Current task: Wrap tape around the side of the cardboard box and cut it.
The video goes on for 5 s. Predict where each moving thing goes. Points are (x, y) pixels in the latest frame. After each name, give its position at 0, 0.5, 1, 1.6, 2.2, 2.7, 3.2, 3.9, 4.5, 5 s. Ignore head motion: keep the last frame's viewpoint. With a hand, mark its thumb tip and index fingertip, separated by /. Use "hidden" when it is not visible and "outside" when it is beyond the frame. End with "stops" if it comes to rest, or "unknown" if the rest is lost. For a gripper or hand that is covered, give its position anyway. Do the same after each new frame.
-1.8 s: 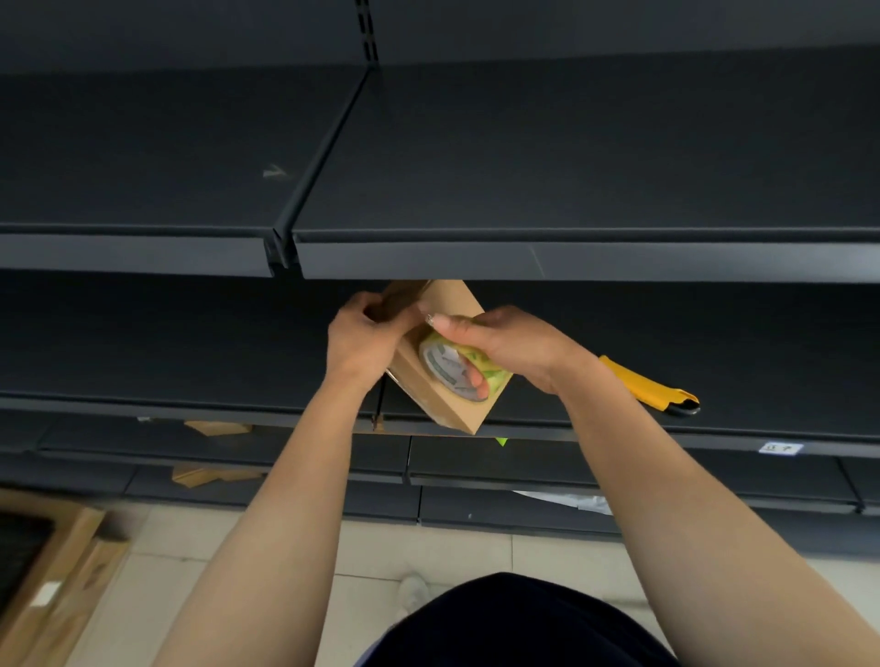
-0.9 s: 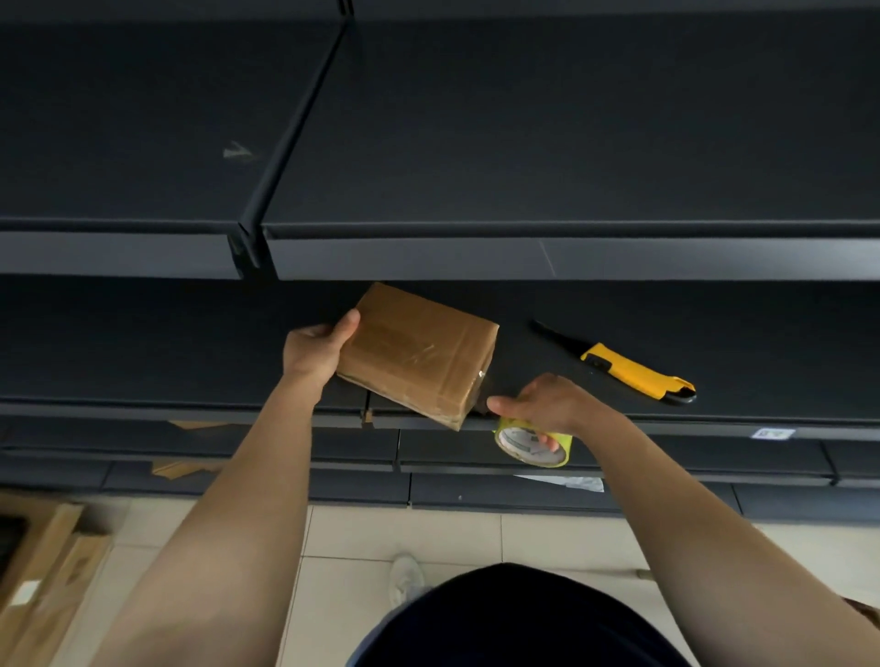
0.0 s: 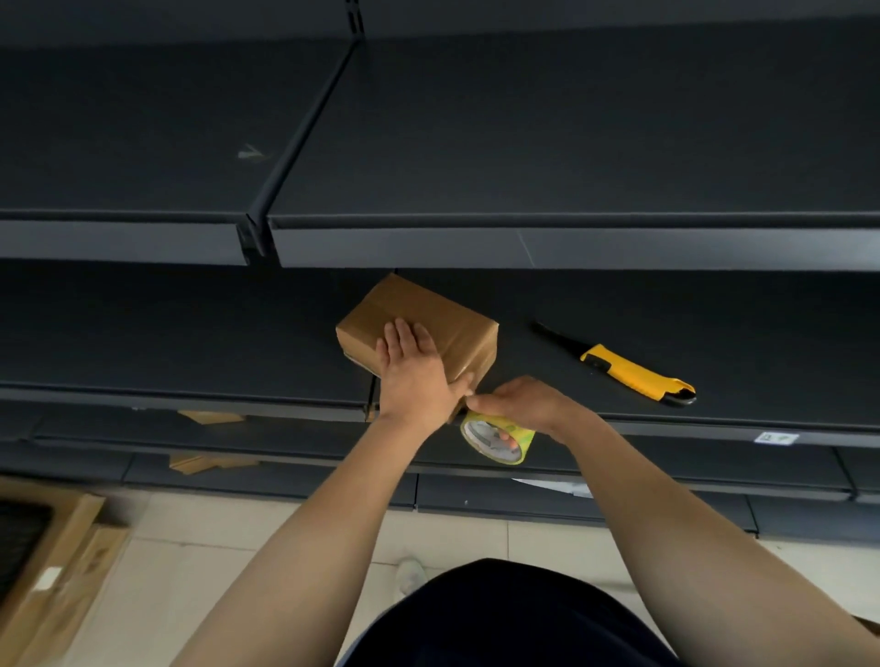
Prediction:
brown cardboard box with large shipping label: (418, 340) (464, 338) (445, 334) (426, 336) (430, 335) (450, 331) (440, 317) stops
yellow-green roll of clear tape: (498, 435) (534, 392) (515, 371) (496, 388) (480, 384) (482, 397) (471, 389) (436, 380) (438, 381) (437, 373)
yellow and black knife: (626, 370) (626, 370) (626, 370) (626, 370) (626, 370) (626, 370) (626, 370) (626, 370) (636, 373) (600, 370)
left hand: (471, 368)/(412, 317) (470, 318)/(452, 329) (445, 291)/(439, 331) (398, 282)/(383, 301) (423, 293)/(377, 287) (441, 294)/(410, 280) (457, 352)/(453, 367) (434, 348)/(423, 345) (426, 343)/(426, 340) (436, 330)/(420, 337)
right hand: (462, 397)/(497, 425) (476, 328)/(504, 365) (472, 310)/(511, 373) (450, 336)/(505, 393) (429, 328)/(474, 380) (454, 350)/(461, 381) (448, 334)/(442, 356) (431, 319)/(456, 263) (578, 349)/(599, 317) (596, 385)/(611, 381)

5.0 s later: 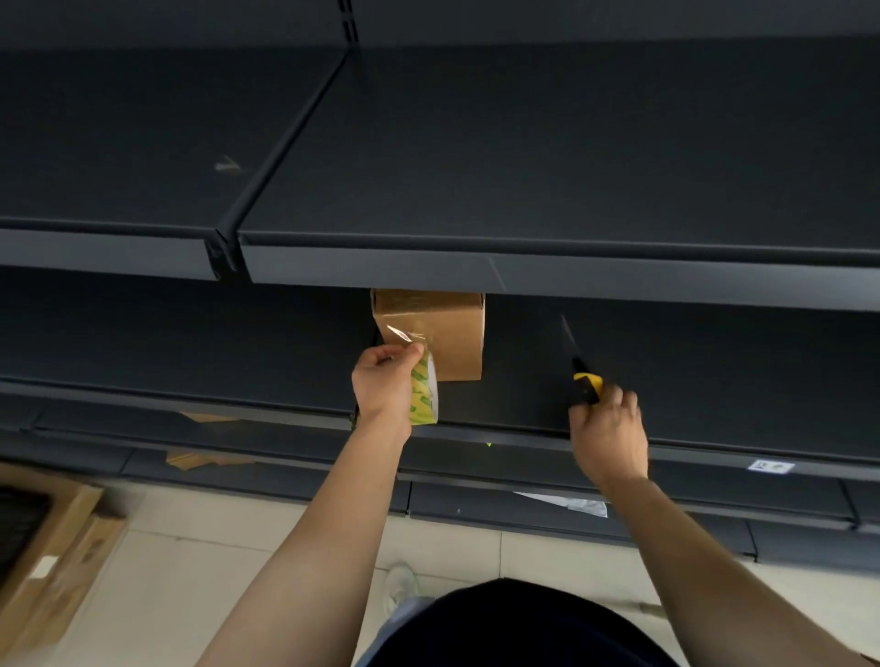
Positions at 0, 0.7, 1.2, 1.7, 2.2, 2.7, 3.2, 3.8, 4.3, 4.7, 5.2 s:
brown cardboard box with large shipping label: (432, 331) (432, 331) (432, 331) (432, 331) (432, 331) (432, 331) (432, 331) (432, 331) (438, 318) (427, 324) (412, 343)
yellow-green roll of clear tape: (422, 386) (416, 384) (400, 376) (376, 386) (401, 391) (429, 391) (488, 383) (534, 378) (572, 375) stops
yellow and black knife: (590, 389) (497, 376) (485, 378) (521, 417) (580, 391) (589, 378) stops
left hand: (422, 343)/(406, 349) (413, 342)/(396, 345) (408, 334)/(388, 331) (386, 346)/(369, 346) (399, 358)/(391, 361) (420, 357)/(417, 365) (474, 367)/(478, 376) (479, 378)/(460, 383) (409, 270)/(376, 266) (391, 272)/(395, 279) (413, 325)/(408, 316)
right hand: (585, 404)/(601, 400) (485, 371)/(491, 375) (475, 375)/(484, 391) (511, 404)/(524, 417) (556, 380)/(576, 362) (461, 352)/(464, 389) (479, 389)/(487, 407) (532, 406)/(526, 396) (497, 301)/(494, 285) (452, 281)/(444, 285) (478, 322)/(469, 343)

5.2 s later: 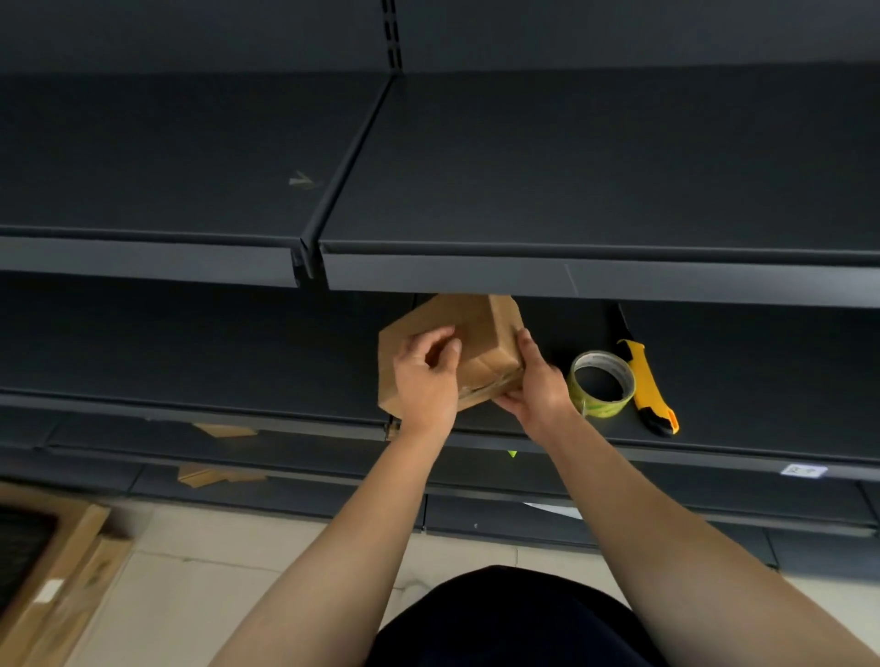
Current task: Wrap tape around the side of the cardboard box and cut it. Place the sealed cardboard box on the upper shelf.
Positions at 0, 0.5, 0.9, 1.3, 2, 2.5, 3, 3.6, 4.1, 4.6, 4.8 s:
brown cardboard box with large shipping label: (451, 352) (460, 371) (458, 371) (459, 371) (459, 367) (460, 368) (464, 354) (437, 362) (425, 361) (421, 364) (393, 395)
left hand: (457, 333)/(450, 325) (457, 357)/(388, 372) (417, 351)/(398, 363) (428, 351)/(412, 375) (439, 355)/(399, 374) (397, 355)/(395, 372) (401, 362)/(398, 360) (371, 397)/(369, 381) (421, 416)/(387, 382) (447, 427)/(388, 390) (422, 446)/(365, 427)
right hand: (516, 331)/(505, 352) (473, 357)/(515, 365) (511, 351)/(514, 375) (491, 353)/(510, 372) (479, 356)/(518, 362) (524, 358)/(509, 374) (534, 360)/(518, 364) (519, 356)/(501, 371) (484, 397)/(507, 342) (435, 426)/(448, 389) (421, 440)/(421, 399)

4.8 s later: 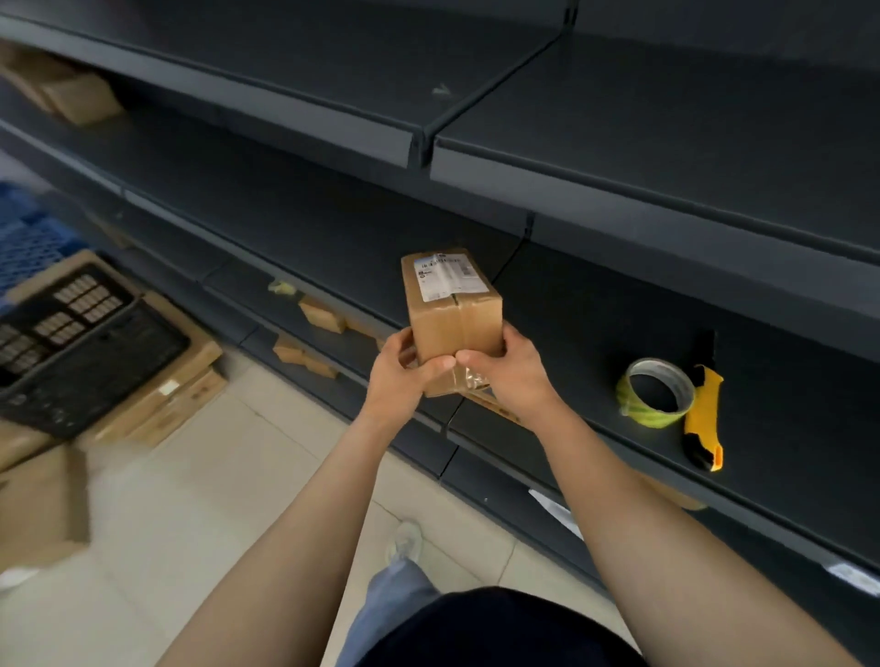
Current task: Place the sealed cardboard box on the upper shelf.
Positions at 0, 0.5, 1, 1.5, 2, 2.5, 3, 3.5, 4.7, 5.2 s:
brown cardboard box with large shipping label: (452, 315) (245, 344) outside outside outside outside outside outside hidden hidden
left hand: (457, 357)/(420, 329) (255, 397)/(213, 363) outside outside outside outside outside outside (63, 210)/(98, 200) (78, 656)/outside
right hand: (458, 353)/(474, 325) (254, 387)/(278, 328) outside outside outside outside outside outside (102, 253)/(144, 258) outside

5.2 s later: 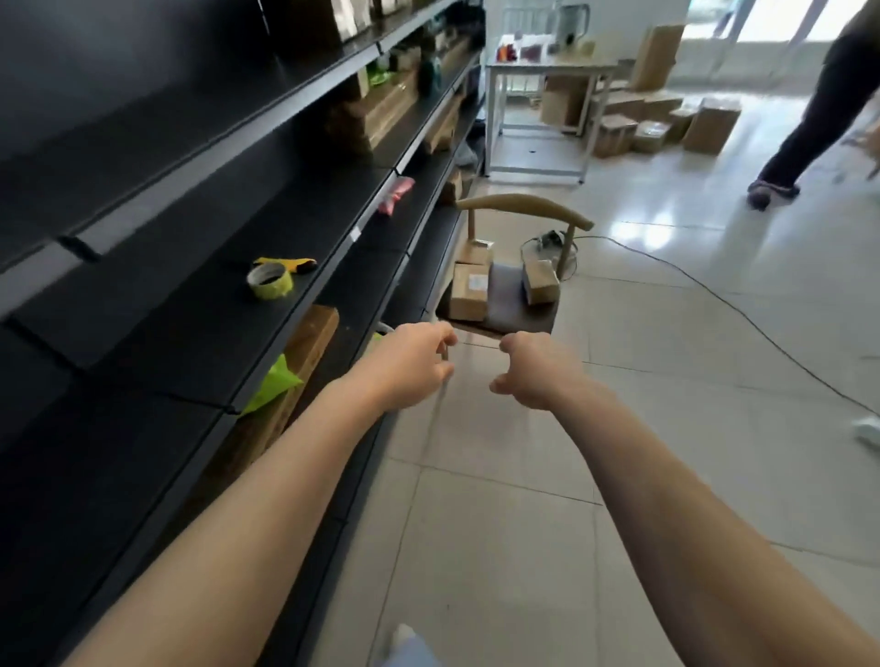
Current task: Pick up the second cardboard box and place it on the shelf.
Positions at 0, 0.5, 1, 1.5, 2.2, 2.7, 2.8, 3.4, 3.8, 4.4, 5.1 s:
brown cardboard box with split seam and small label: (469, 292) (469, 292) (469, 292) (469, 292) (469, 293) (467, 280) (466, 270) (472, 211) (451, 202) (307, 300) (236, 334)
left hand: (456, 362)/(458, 335) (464, 258)/(467, 250) (477, 237)/(477, 236) (474, 262)/(470, 264) (450, 291)/(459, 299) (444, 278)/(446, 287) (443, 268)/(443, 277) (445, 197)/(445, 208) (442, 203)/(433, 211) (301, 319)/(269, 323) (233, 359)/(196, 371)
right hand: (488, 380)/(498, 354) (502, 272)/(509, 265) (511, 240)/(515, 235) (496, 247)/(496, 245) (472, 269)/(477, 269) (468, 239)/(478, 253) (468, 226)/(478, 244) (489, 158)/(496, 189) (471, 161)/(472, 181) (325, 243)/(329, 270) (247, 291)/(259, 300)

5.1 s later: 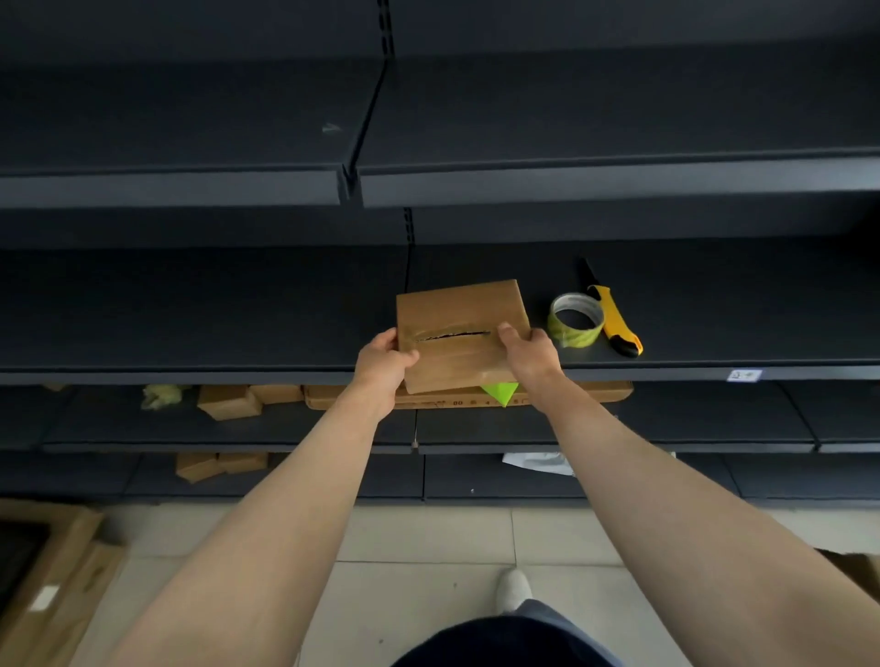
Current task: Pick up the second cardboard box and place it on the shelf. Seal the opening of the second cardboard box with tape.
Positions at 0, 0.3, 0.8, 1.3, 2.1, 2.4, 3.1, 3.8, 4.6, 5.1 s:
yellow-green roll of clear tape: (575, 320) (575, 320) (575, 320) (575, 320) (575, 320) (575, 320) (575, 320) (574, 315) (571, 321) (550, 286)
brown cardboard box with split seam and small label: (462, 336) (472, 317) (469, 314) (465, 313) (465, 314) (466, 313) (466, 314) (466, 312) (468, 312) (468, 304)
left hand: (416, 356)/(399, 330) (428, 325)/(409, 314) (450, 292)/(403, 302) (451, 304)/(402, 299) (433, 300)/(408, 298) (428, 300)/(408, 299) (446, 301)/(405, 297) (435, 296)/(403, 296) (451, 299)/(400, 290) (529, 264)/(524, 243)
right hand: (505, 320)/(518, 331) (506, 302)/(527, 316) (482, 292)/(526, 308) (476, 303)/(523, 312) (487, 302)/(522, 310) (492, 302)/(522, 311) (481, 308)/(515, 312) (564, 301)/(569, 311) (581, 340)/(572, 318) (559, 251)/(549, 264)

